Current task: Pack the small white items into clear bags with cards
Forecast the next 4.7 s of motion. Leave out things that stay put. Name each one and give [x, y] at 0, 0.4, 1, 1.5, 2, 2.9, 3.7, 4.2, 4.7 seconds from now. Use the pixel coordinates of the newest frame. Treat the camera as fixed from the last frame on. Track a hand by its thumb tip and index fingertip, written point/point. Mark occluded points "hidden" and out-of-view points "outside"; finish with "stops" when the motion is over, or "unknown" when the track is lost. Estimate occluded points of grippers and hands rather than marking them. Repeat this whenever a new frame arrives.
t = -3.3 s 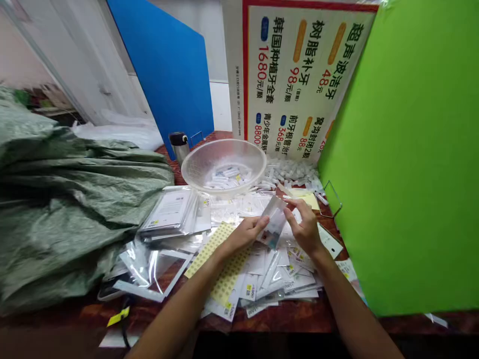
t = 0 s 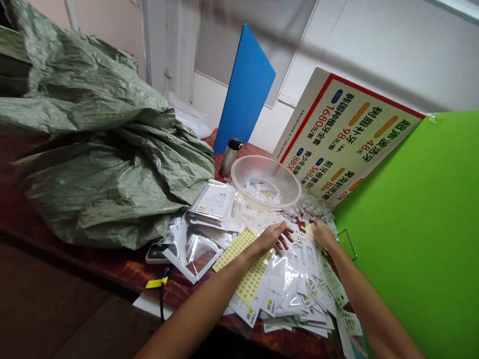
handful of small white items: hidden [317, 235] [323, 234] [309, 233] [316, 237] [314, 260] [302, 250] [305, 247] [310, 258]
left hand: [288, 220]/[294, 233] [288, 220]/[293, 233] [294, 232]/[293, 240] [277, 195]/[279, 197] unknown
right hand: [314, 226]/[314, 225] [321, 228]/[320, 228] [325, 233]/[326, 228] [308, 239]/[305, 227] [314, 240]/[314, 229] [313, 253]/[301, 243] [301, 242]/[297, 234] [308, 238]/[305, 232] [309, 241]/[300, 237]

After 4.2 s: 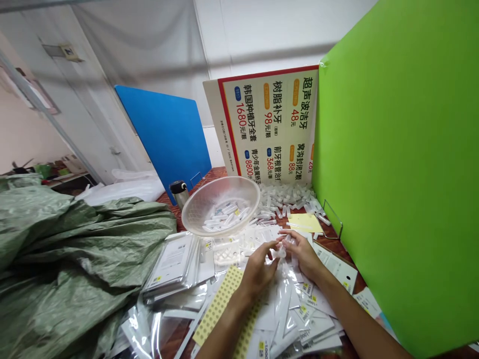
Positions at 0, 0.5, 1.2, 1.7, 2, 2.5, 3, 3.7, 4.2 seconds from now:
clear bag with printed card: hidden hidden hidden [279, 242] [281, 229] [275, 233] [269, 238] [275, 246] [264, 253]
handful of small white items: [284, 251] [289, 263] [302, 247] [304, 251] [304, 241] [299, 244] [303, 249] [301, 244] [298, 250]
left hand: [276, 260]/[281, 246] [275, 257]/[283, 244] [281, 263]/[279, 248] [281, 266]/[287, 253] [275, 255]/[279, 241] [268, 250]/[266, 229] [260, 243]/[265, 238] [269, 248]/[258, 226] [245, 232]/[267, 241]
right hand: [281, 241]/[280, 233] [278, 247]/[274, 244] [297, 232]/[300, 227] [291, 239]/[289, 235] [296, 229]/[295, 222] [292, 235]/[285, 225] [297, 238]/[288, 229] [294, 231]/[294, 222] [291, 240]/[285, 229]

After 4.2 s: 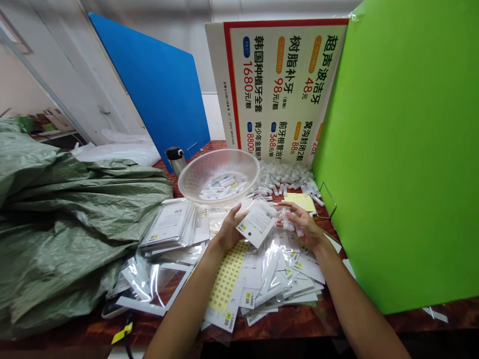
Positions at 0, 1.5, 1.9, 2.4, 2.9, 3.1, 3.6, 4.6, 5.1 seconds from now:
clear bag with printed card: [257, 223] [255, 214] [256, 219] [253, 222] [253, 223] [254, 223] [267, 221] [255, 253] [259, 258]
handful of small white items: [290, 223] [289, 220] [287, 225] [284, 225] [284, 224] [284, 225] [280, 223] hidden hidden
left hand: [241, 203]/[261, 214] [264, 223]/[269, 218] [267, 227]/[272, 220] [264, 227]/[274, 217] [266, 231]/[282, 220] [264, 228]/[278, 216] [262, 220]/[266, 215] [264, 236]/[263, 238] [271, 236]/[265, 240]
right hand: [285, 214]/[280, 204] [286, 206]/[289, 203] [283, 208]/[287, 207] [279, 211]/[282, 211] [279, 212]/[282, 213] [281, 210]/[284, 210] [285, 208]/[284, 207] [273, 216]/[273, 213] [274, 214]/[271, 212]

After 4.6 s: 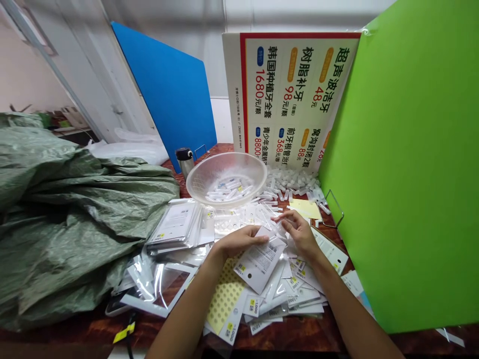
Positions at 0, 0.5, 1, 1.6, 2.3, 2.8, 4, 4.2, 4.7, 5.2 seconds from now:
clear bag with printed card: [260, 258] [264, 263] [264, 261] [262, 257] [268, 264] [267, 256] [270, 262] [270, 262] [272, 261] [272, 251]
left hand: [271, 241]/[269, 243] [278, 241]/[270, 245] [277, 240]/[275, 244] [277, 233]/[276, 236] [279, 244]/[280, 245] [277, 231]/[276, 235] [282, 238]/[279, 240] stops
right hand: [281, 221]/[280, 218] [281, 219]/[277, 217] [280, 217]/[270, 222] [296, 211]/[289, 211] [300, 212]/[295, 215] [286, 214]/[275, 213] [278, 222]/[278, 214] [279, 221]/[279, 214] [287, 219]/[282, 215] [276, 230]/[272, 223]

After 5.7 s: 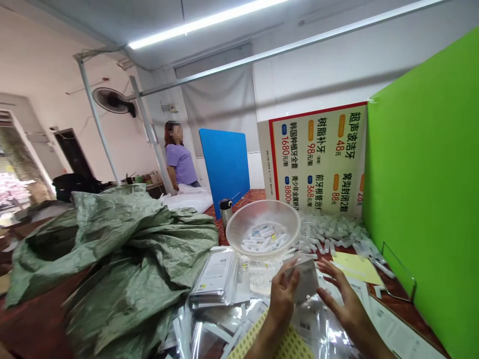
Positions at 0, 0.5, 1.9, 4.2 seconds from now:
clear bag with printed card: [304, 281] [321, 282] [324, 308] [317, 293]
left hand: [299, 269]/[299, 256] [306, 273]/[305, 257] [318, 284]/[320, 305] [313, 281]/[316, 285]
right hand: [320, 283]/[321, 260] [329, 274]/[318, 269] [334, 270]/[322, 270] unknown

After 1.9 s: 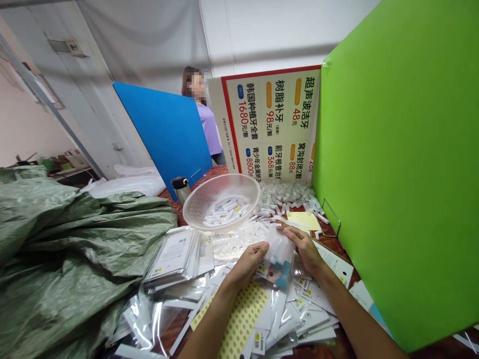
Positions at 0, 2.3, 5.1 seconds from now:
clear bag with printed card: [276, 259] [271, 249] [271, 247]
left hand: [271, 243]/[273, 258] [268, 241]/[271, 244] [268, 244]/[273, 242]

